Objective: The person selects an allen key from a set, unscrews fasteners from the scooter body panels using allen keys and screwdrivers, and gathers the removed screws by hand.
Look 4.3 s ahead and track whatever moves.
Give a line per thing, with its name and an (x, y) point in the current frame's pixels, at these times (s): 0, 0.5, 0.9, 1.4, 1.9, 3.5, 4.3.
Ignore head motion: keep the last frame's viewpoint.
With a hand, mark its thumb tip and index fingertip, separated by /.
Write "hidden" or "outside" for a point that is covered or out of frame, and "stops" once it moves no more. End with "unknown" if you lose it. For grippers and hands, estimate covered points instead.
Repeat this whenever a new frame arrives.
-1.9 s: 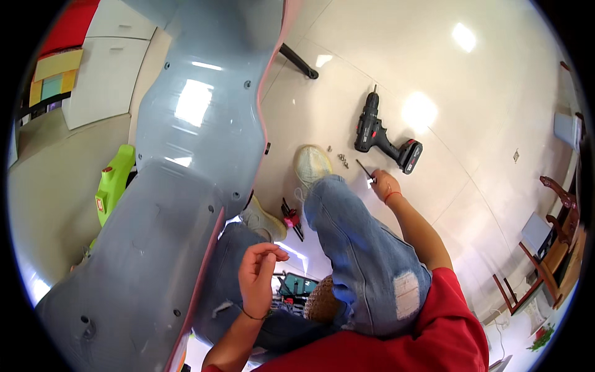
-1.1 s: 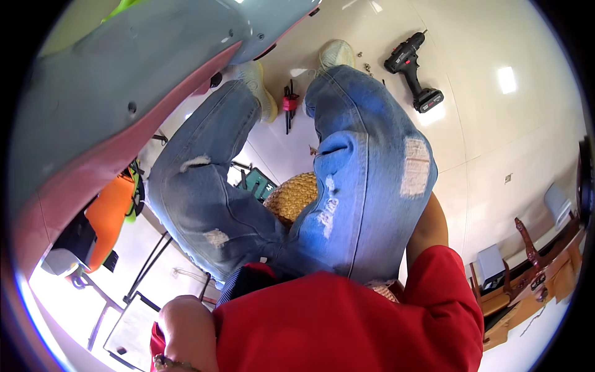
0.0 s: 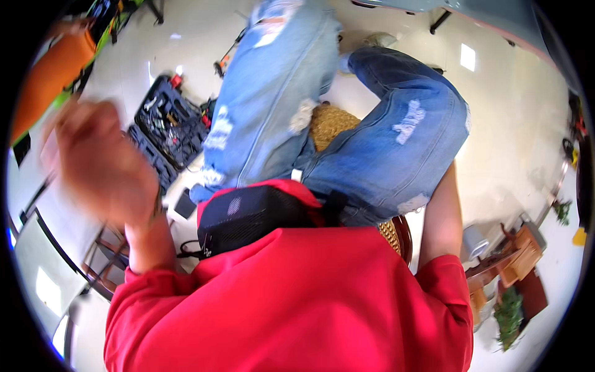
slim screwdriver with black and grey handle: hidden (237, 43) (237, 43) (237, 43) (237, 43) (352, 132) (412, 172)
black screwdriver with silver collar: hidden (226, 71) (226, 71) (226, 71) (224, 57) (327, 133) (384, 167)
left hand: (85, 152)/(87, 123) (201, 127)/(205, 125) (240, 112)/(241, 113) (234, 71)/(227, 73) (230, 56)/(223, 58) (350, 143)/(369, 123) unknown
right hand: (439, 111)/(432, 107) (486, 56)/(477, 50) (448, 51)/(445, 49) (473, 86)/(466, 74) (467, 111)/(465, 97) (304, 203)/(320, 144) (361, 162)/(368, 142)

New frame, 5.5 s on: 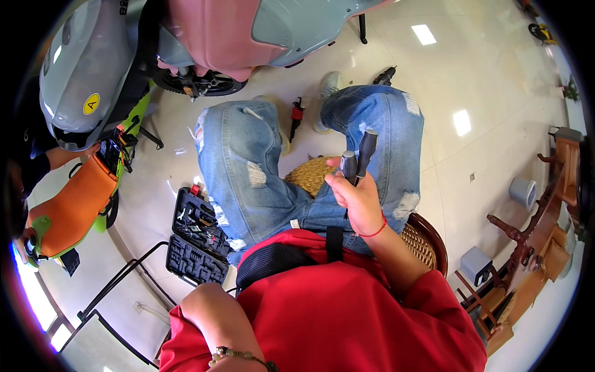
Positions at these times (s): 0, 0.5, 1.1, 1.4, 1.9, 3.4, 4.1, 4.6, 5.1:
slim screwdriver with black and grey handle: (363, 162) (363, 160) (352, 160) (307, 184) (304, 216) (337, 187) (339, 191) (320, 190) (300, 183)
black screwdriver with silver collar: (349, 170) (347, 170) (336, 173) (299, 191) (293, 210) (350, 176) (351, 179) (336, 176) (302, 180)
right hand: (330, 179)/(330, 165) (330, 179)/(329, 165) (324, 181)/(326, 166) (302, 208)/(309, 185) (315, 229)/(320, 208) (341, 172)/(333, 174) (342, 176)/(334, 179) (322, 191)/(317, 169) (310, 204)/(306, 168)

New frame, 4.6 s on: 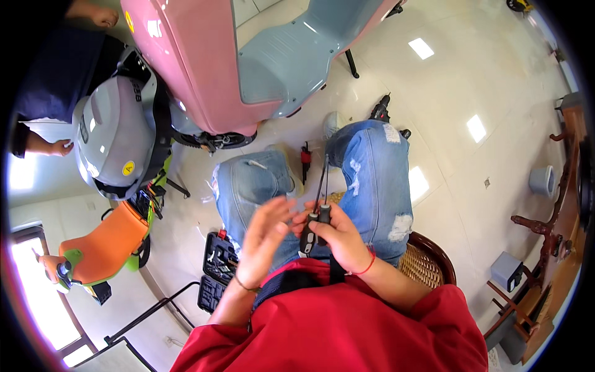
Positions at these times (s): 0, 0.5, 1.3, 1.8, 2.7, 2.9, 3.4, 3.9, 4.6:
slim screwdriver with black and grey handle: (311, 223) (293, 219) (390, 145) (375, 92) (343, 58) (344, 58) (343, 64) (340, 64) (335, 69)
black screwdriver with silver collar: (324, 210) (295, 217) (222, 216) (248, 179) (256, 160) (255, 160) (254, 156) stops
left hand: (285, 226)/(283, 199) (296, 230)/(302, 212) (236, 217)/(238, 214) (248, 182)/(260, 162) (253, 158)/(260, 147) (256, 160)/(260, 148) (257, 156)/(261, 145) stops
right hand: (313, 224)/(308, 206) (303, 235)/(296, 206) (393, 160)/(387, 162) (381, 96)/(383, 100) (346, 59)/(351, 67) (346, 58)/(352, 64) (343, 63)/(346, 71) (338, 66)/(341, 76) (332, 69)/(335, 74)

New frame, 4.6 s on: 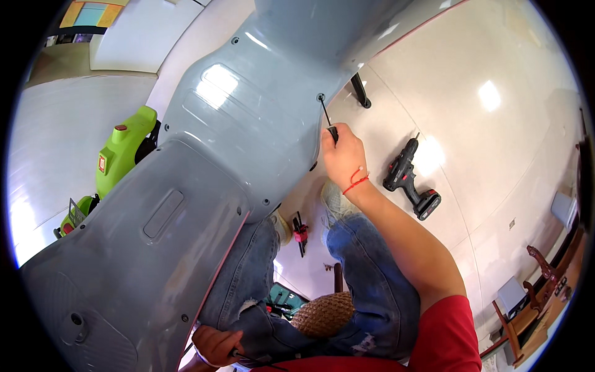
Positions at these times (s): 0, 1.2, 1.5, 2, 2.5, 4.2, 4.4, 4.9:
slim screwdriver with black and grey handle: (331, 127) (343, 167) (339, 162) (333, 158) (332, 158) (320, 153) (317, 165) (321, 141)
black screwdriver with silver collar: (237, 353) (226, 348) (220, 348) (220, 348) (224, 348) (228, 343) stops
left hand: (236, 340)/(238, 335) (217, 333)/(226, 326) (213, 337)/(223, 329) (219, 340)/(221, 328) (225, 339)/(227, 330) stops
right hand: (325, 131)/(332, 135) (348, 171)/(341, 166) (347, 165)/(345, 166) (336, 161)/(339, 162) (330, 165)/(338, 172) (324, 154)/(326, 152) (317, 167)/(316, 167) (324, 142)/(327, 139)

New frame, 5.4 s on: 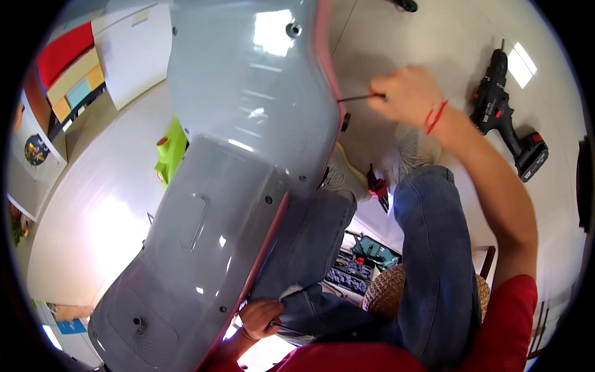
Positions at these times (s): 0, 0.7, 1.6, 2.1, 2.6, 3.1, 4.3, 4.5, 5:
slim screwdriver with black and grey handle: (372, 96) (382, 107) (371, 148) (365, 168) (378, 144) (371, 132) (370, 132) (390, 147) (341, 216)
black screwdriver with silver collar: (276, 324) (279, 327) (284, 324) (283, 322) (279, 319) (275, 315) (273, 318) (280, 317) (290, 322)
left hand: (279, 319)/(280, 308) (280, 319)/(284, 310) (282, 314)/(287, 308) (283, 312)/(288, 307) (280, 310)/(284, 305) (274, 306)/(279, 301) (275, 312)/(275, 300) (280, 309)/(283, 299) (290, 313)/(291, 306)
right hand: (374, 95)/(380, 95) (373, 115)/(387, 112) (418, 164)/(421, 163) (365, 174)/(361, 170) (378, 151)/(374, 148) (385, 145)/(387, 145) (361, 138)/(379, 146) (388, 152)/(390, 143) (345, 226)/(343, 213)

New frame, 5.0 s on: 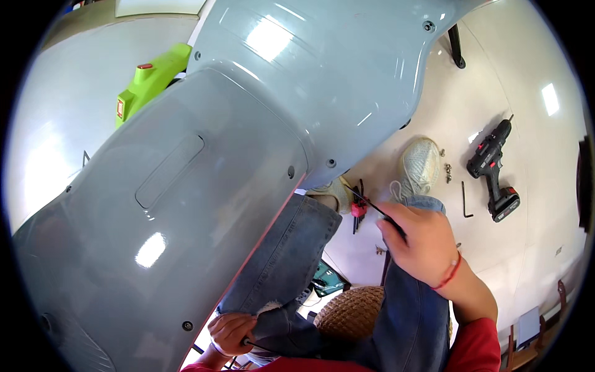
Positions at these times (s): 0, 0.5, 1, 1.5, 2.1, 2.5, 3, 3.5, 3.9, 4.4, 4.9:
slim screwdriver with black and grey handle: (381, 213) (345, 182) (330, 195) (329, 189) (445, 131) (469, 57) (440, 61) (418, 56) (407, 48) (407, 58) (368, 10)
black screwdriver with silver collar: (249, 342) (258, 352) (253, 349) (248, 344) hidden hidden hidden hidden hidden hidden hidden
left hand: (248, 330)/(252, 322) (263, 337)/(262, 329) (256, 334)/(259, 331) (254, 332)/(254, 328) (242, 330)/(249, 322) (239, 327)/(245, 318) (229, 320)/(234, 313) (232, 321)/(237, 312) (231, 320)/(236, 311) (238, 322)/(240, 313) (245, 316)/(243, 304)
right hand: (384, 224)/(384, 210) (351, 211)/(357, 203) (319, 201)/(322, 198) (316, 196)/(325, 189) (444, 148)/(442, 130) (480, 66)/(471, 63) (437, 72)/(436, 70) (406, 54)/(400, 55) (395, 41)/(390, 44) (398, 55)/(397, 59) (368, 16)/(364, 8)

